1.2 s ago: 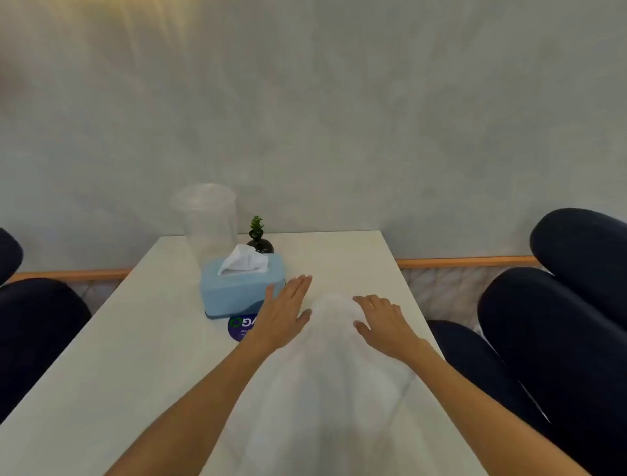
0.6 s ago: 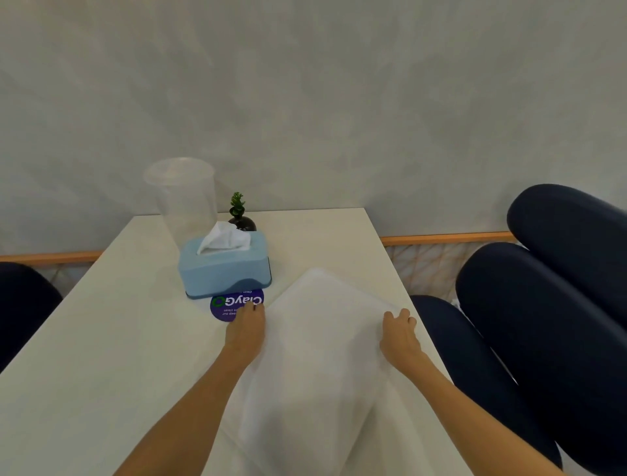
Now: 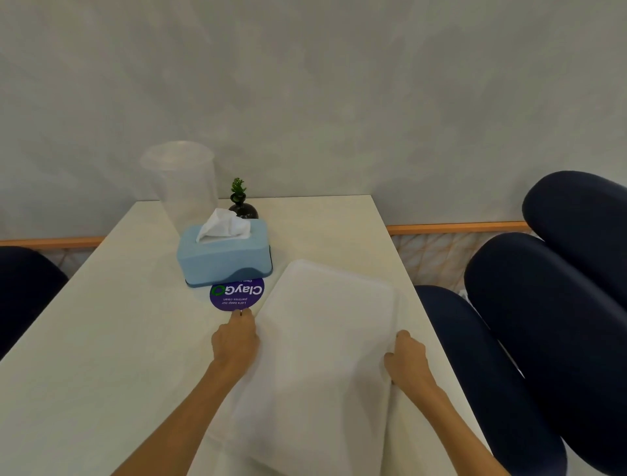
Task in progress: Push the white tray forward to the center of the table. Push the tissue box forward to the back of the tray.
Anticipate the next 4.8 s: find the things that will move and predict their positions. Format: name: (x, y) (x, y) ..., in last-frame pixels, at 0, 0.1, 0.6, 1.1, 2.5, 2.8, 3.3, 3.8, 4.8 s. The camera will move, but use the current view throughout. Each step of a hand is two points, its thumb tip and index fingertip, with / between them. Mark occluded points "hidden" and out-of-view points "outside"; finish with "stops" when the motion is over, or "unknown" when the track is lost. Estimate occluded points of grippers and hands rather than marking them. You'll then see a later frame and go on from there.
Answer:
white plastic tray: (318, 361) (322, 361) (350, 342) (357, 345) (352, 314) stops
light blue tissue box: (225, 251) (225, 251) (225, 251) (225, 251) (228, 249) (249, 223) (327, 200) (342, 213) (337, 194)
left hand: (250, 326)/(246, 319) (253, 326)/(248, 325) (282, 331)/(279, 334) (287, 328)/(281, 325) (187, 237)/(192, 250) (208, 219)/(212, 225) (294, 188)/(294, 198) (315, 200)/(312, 212) (312, 181)/(303, 192)
right hand: (393, 352)/(393, 345) (397, 347)/(395, 343) (414, 315)/(412, 312) (416, 307)/(416, 296) (254, 231)/(260, 237) (281, 209)/(284, 210) (353, 187)/(355, 187) (366, 199)/(366, 206) (363, 177)/(360, 191)

